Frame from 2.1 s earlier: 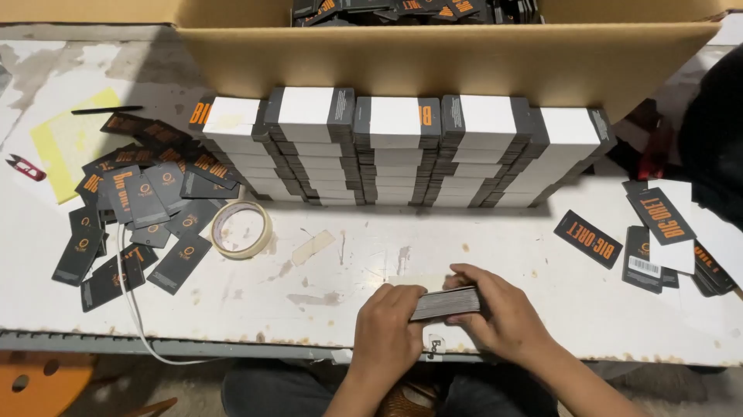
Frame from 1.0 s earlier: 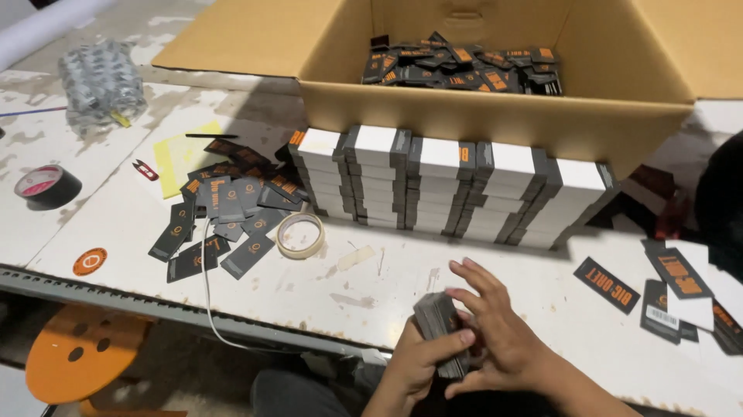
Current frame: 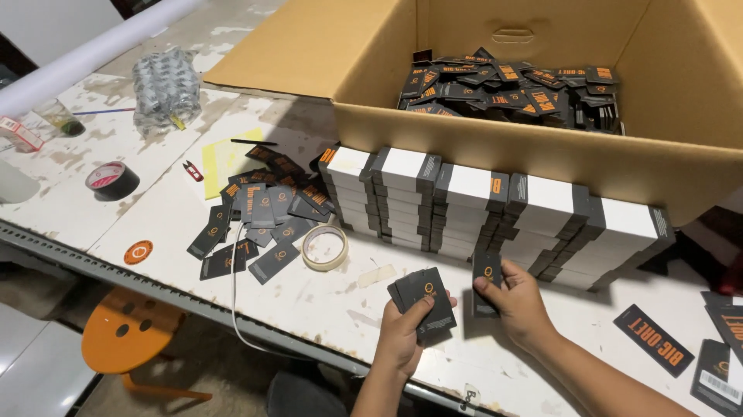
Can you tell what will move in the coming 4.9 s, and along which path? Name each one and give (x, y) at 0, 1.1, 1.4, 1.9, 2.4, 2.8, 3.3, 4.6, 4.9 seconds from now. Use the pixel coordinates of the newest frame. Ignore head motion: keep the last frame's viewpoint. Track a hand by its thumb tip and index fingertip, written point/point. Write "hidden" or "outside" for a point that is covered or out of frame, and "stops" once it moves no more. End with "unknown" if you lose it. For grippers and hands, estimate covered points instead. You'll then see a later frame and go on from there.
right hand: (475, 281)/(479, 276) (472, 285)/(469, 272) (455, 297)/(455, 285) (456, 295)/(454, 285) (457, 296)/(455, 289) (462, 292)/(456, 281) (464, 291)/(457, 280) (460, 292)/(460, 281) (465, 289)/(462, 280)

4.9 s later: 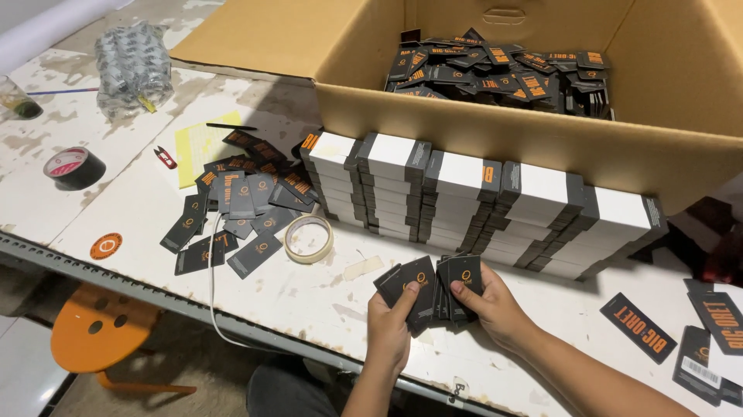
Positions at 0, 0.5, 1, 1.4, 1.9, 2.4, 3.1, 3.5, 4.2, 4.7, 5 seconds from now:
stack of black tags with orange print: (431, 292) (431, 294) (431, 294) (431, 290) (430, 290) (439, 295) (426, 311) (423, 311) (435, 305) (437, 333) (435, 317)
left hand: (415, 284)/(416, 278) (425, 288)/(424, 284) (427, 290)/(425, 285) (415, 285)/(419, 281) (413, 285)/(410, 290) (402, 283)/(428, 257) (407, 314)/(413, 285) (397, 310)/(415, 293) (429, 319)/(423, 301) (457, 358)/(454, 331) (458, 298)/(453, 295)
right hand: (452, 283)/(449, 273) (450, 289)/(448, 274) (450, 288)/(443, 277) (452, 284)/(450, 271) (453, 284)/(450, 270) (444, 297)/(437, 257) (440, 320)/(418, 295) (436, 314)/(422, 291) (435, 334)/(437, 288) (438, 333)/(437, 311) (450, 396)/(449, 260)

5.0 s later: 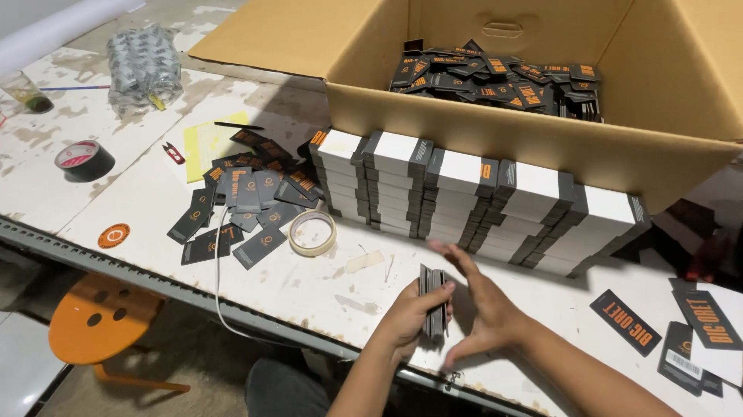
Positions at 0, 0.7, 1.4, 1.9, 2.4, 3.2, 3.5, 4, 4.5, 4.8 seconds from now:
stack of black tags with orange print: (433, 303) (444, 309) (429, 296) (427, 288) (433, 295) stops
left hand: (455, 284)/(450, 284) (459, 308)/(461, 296) (435, 298)/(430, 278) (420, 286)/(420, 275) (423, 292)/(424, 278) (427, 288)/(424, 280) (424, 291)/(422, 281) (430, 294)/(425, 278) (441, 296)/(435, 280) (429, 289)/(440, 271)
right hand: (447, 372)/(448, 245) (431, 342)/(452, 260) (445, 305)/(447, 243) (477, 261)/(485, 231) (433, 298)/(444, 240) (479, 256)/(484, 225) (435, 302)/(437, 251) (432, 309)/(438, 244) (435, 327)/(443, 244) (454, 272)/(462, 230)

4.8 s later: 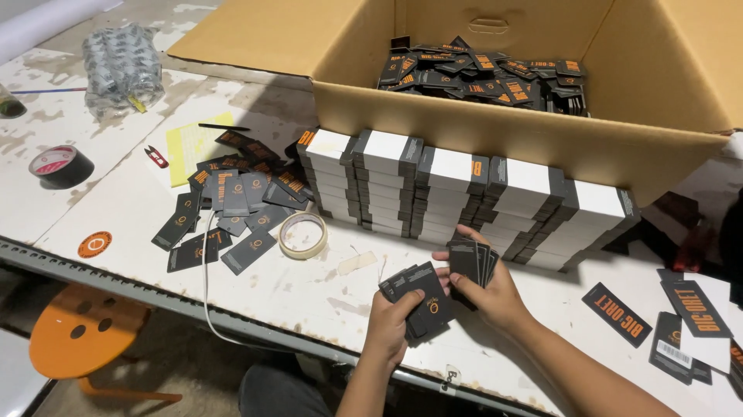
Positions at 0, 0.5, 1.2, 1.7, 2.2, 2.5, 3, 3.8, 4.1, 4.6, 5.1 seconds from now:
stack of black tags with orange print: (430, 297) (430, 297) (431, 298) (429, 297) (433, 291) (433, 295) (434, 293) (436, 295) (470, 268) (443, 290) (447, 301)
left hand: (426, 291)/(436, 272) (409, 294)/(415, 285) (421, 288)/(431, 281) (409, 291)/(426, 277) (414, 286)/(399, 294) (425, 287)/(420, 283) (418, 283)/(414, 285) (418, 287)/(404, 289) (400, 278)/(402, 280) (406, 288)/(413, 257) (434, 280)/(438, 286)
right hand: (451, 272)/(458, 230) (439, 289)/(451, 232) (454, 267)/(458, 228) (438, 293)/(448, 235) (433, 304)/(441, 238) (449, 291)/(454, 230) (453, 275)/(461, 227) (429, 314)/(438, 240) (450, 276)/(459, 231) (443, 314)/(439, 286) (447, 322)/(454, 305)

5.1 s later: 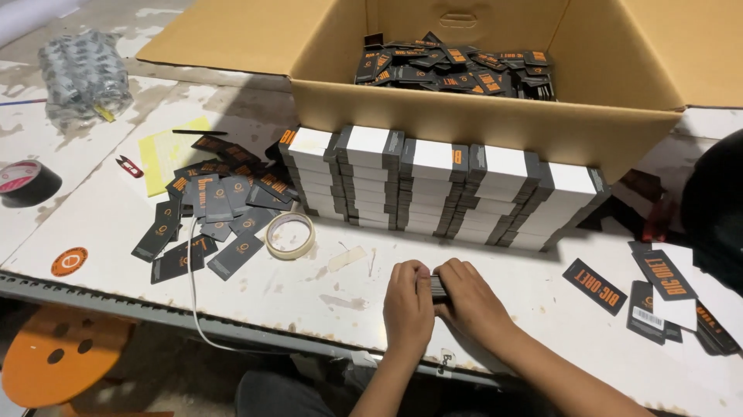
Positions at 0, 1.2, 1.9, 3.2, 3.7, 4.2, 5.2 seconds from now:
stack of black tags with orange print: (437, 287) (437, 288) (446, 289) (439, 346) (434, 349) stops
left hand: (422, 268)/(427, 274) (421, 303)/(425, 279) (435, 303)/(433, 283) (443, 345)/(448, 313) (438, 347)/(431, 329) (435, 350)/(436, 338) (427, 349)/(444, 340)
right hand: (438, 308)/(443, 291) (456, 280)/(446, 241) (472, 257)/(436, 267) (454, 355)/(441, 287) (470, 365)/(468, 276) (461, 368)/(477, 271) (486, 330)/(488, 278)

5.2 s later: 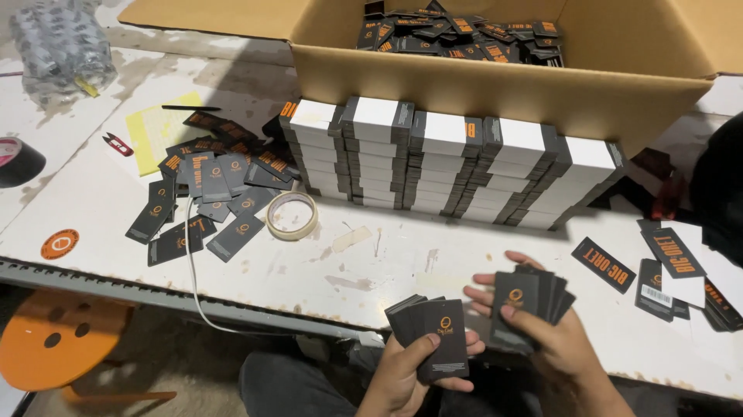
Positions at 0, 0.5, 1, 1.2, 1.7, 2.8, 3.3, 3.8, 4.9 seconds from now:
stack of black tags with orange print: (447, 335) (455, 340) (461, 341) (449, 346) (452, 348) (463, 343) (462, 346) (453, 344) (466, 348)
left hand: (440, 330)/(456, 320) (442, 335)/(448, 315) (434, 345)/(467, 344) (453, 337)/(463, 334) (449, 342)/(464, 333) (455, 340)/(462, 323) (447, 337)/(456, 334) (445, 336)/(459, 332) (459, 354)/(466, 335)
right hand: (502, 310)/(502, 257) (487, 328)/(488, 267) (474, 349)/(475, 275) (519, 303)/(537, 240) (502, 317)/(499, 266) (463, 353)/(467, 278) (486, 366)/(492, 275) (509, 311)/(513, 264) (460, 373)/(473, 272)

